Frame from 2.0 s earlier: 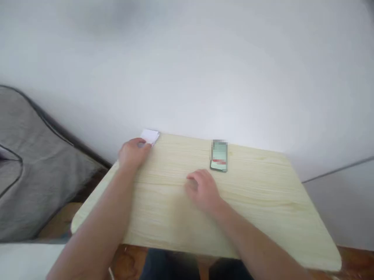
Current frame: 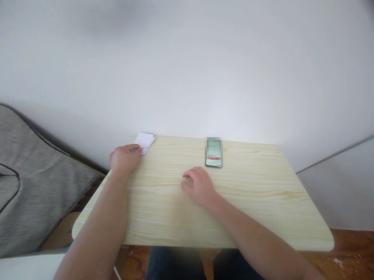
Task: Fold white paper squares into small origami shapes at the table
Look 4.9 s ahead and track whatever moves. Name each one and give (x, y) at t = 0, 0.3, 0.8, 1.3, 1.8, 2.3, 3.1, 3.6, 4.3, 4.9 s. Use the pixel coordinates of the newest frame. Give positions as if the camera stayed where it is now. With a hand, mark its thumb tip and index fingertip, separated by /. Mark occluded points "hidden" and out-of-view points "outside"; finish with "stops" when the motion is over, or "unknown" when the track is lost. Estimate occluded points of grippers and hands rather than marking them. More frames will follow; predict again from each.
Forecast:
white paper square: (144, 142) (125, 143) (184, 120) (179, 99) (179, 89) (180, 98) (181, 105) (183, 115) (182, 113) (182, 110)
left hand: (141, 149)/(138, 148) (130, 140)/(128, 138) (175, 119)/(173, 119) (188, 114)/(188, 115) (187, 116)/(185, 110) (187, 114)/(178, 97) (186, 114)/(187, 115) (188, 117)/(190, 121) (186, 113)/(186, 118) (185, 111)/(185, 116)
right hand: (185, 183)/(184, 179) (185, 182)/(184, 178) (195, 140)/(202, 128) (188, 122)/(184, 116) (193, 120)/(187, 122) (197, 115)/(196, 122) (197, 115)/(195, 120) (200, 111)/(202, 116) (201, 116)/(201, 125) (199, 120)/(201, 130)

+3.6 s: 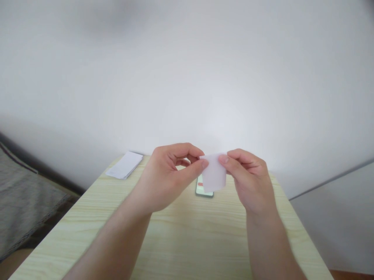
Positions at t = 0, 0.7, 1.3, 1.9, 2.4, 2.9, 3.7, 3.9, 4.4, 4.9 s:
white paper square: (213, 172) (211, 168) (210, 163) (211, 158) (214, 166) (212, 171) (219, 171) (217, 166) (219, 162) (218, 167)
left hand: (208, 162)/(208, 164) (206, 156)/(204, 160) (205, 154)/(202, 157) (203, 155)/(200, 157) (204, 175)/(195, 184) (203, 166)/(202, 164) (203, 183)/(206, 176) (203, 176)/(205, 173) (211, 171)/(209, 157) (212, 171)/(210, 162)
right hand: (221, 157)/(222, 161) (221, 160)/(218, 166) (218, 163)/(216, 170) (225, 162)/(223, 162) (227, 159)/(226, 155) (228, 160)/(228, 158) (226, 180)/(226, 150) (217, 193)/(219, 165) (219, 168)/(222, 169) (222, 165)/(232, 171)

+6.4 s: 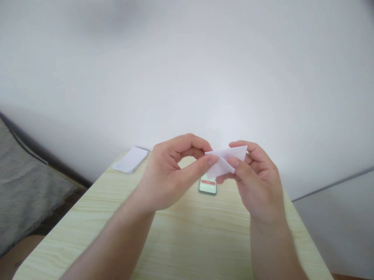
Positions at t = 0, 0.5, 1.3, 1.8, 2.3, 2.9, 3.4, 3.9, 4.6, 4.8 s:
white paper square: (226, 161) (230, 159) (220, 160) (225, 162) (226, 168) (220, 163) (219, 162) (218, 167) (220, 157) (221, 161)
left hand: (219, 159)/(213, 158) (217, 174)/(214, 182) (210, 152)/(204, 158) (217, 161)/(215, 159) (210, 159)/(215, 158) (218, 156)/(215, 158) (216, 154)/(215, 157) (220, 159)/(217, 165) (213, 156)/(217, 150) (212, 165)/(220, 157)
right hand: (232, 158)/(232, 147) (232, 156)/(244, 137) (231, 160)/(237, 138) (228, 158)/(231, 158) (238, 162)/(227, 162) (224, 164)/(225, 150) (223, 163)/(223, 154) (222, 161)/(221, 165) (226, 156)/(224, 163) (226, 155)/(225, 164)

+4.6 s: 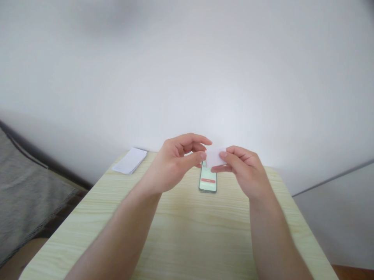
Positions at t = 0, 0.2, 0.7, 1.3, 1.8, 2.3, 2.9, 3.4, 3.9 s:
white paper square: (215, 156) (217, 160) (217, 151) (212, 147) (210, 149) (210, 149) (212, 150) (213, 150) (214, 147)
left hand: (208, 154)/(212, 149) (208, 164)/(216, 155) (209, 149)/(208, 151) (205, 150)/(200, 146) (211, 156)/(210, 162) (212, 159)/(213, 161) (210, 162)/(214, 156) (215, 164)/(213, 168) (218, 166)/(216, 166)
right hand: (221, 154)/(220, 161) (222, 153)/(221, 162) (222, 153)/(225, 135) (214, 166)/(210, 155) (218, 162)/(220, 159) (218, 164)/(219, 163) (219, 159)/(227, 160) (219, 159)/(227, 161) (222, 155)/(230, 158)

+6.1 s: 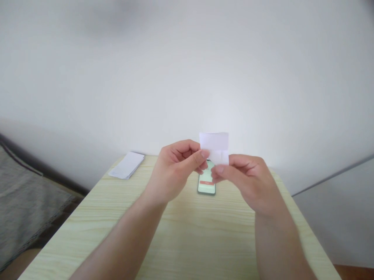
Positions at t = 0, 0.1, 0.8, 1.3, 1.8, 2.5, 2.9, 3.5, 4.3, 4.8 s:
white paper square: (215, 148) (218, 152) (214, 172) (210, 178) (211, 179) (212, 171) (215, 167) (215, 175) (206, 248) (204, 250)
left hand: (210, 153)/(207, 160) (210, 152)/(208, 159) (213, 161)/(208, 165) (210, 161)/(210, 161) (211, 164)/(212, 163) (212, 165)/(213, 155) (216, 160)/(214, 165) (213, 167)/(213, 161) (198, 249)/(204, 244) (193, 259)/(200, 257)
right hand: (216, 166)/(213, 174) (213, 171)/(209, 177) (220, 165)/(223, 162) (221, 167)/(218, 164) (220, 170)/(221, 166) (220, 168)/(222, 166) (220, 168)/(223, 167) (219, 166)/(220, 165) (212, 241)/(202, 229) (218, 256)/(212, 253)

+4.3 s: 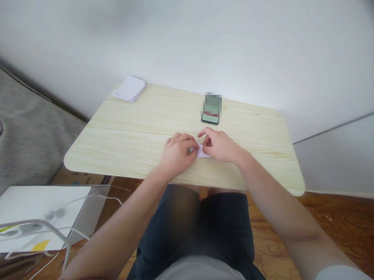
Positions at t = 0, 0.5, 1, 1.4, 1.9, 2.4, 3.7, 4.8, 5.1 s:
white paper square: (202, 151) (200, 152) (205, 155) (206, 153) (204, 153) (204, 153) (202, 159) (201, 156) (201, 156)
left hand: (195, 150)/(200, 149) (190, 155)/(196, 156) (199, 157)/(203, 158) (202, 157)/(206, 157) (203, 162)/(206, 157) (202, 159)/(198, 153) (194, 159)/(202, 158) (198, 155)/(199, 156) (197, 154)/(197, 155)
right hand: (207, 147)/(199, 139) (211, 157)/(206, 154) (211, 162)/(208, 160) (213, 156)/(210, 154) (210, 161)/(207, 157) (207, 160)/(212, 159) (206, 153)/(203, 154) (203, 157)/(203, 157) (205, 154)/(204, 156)

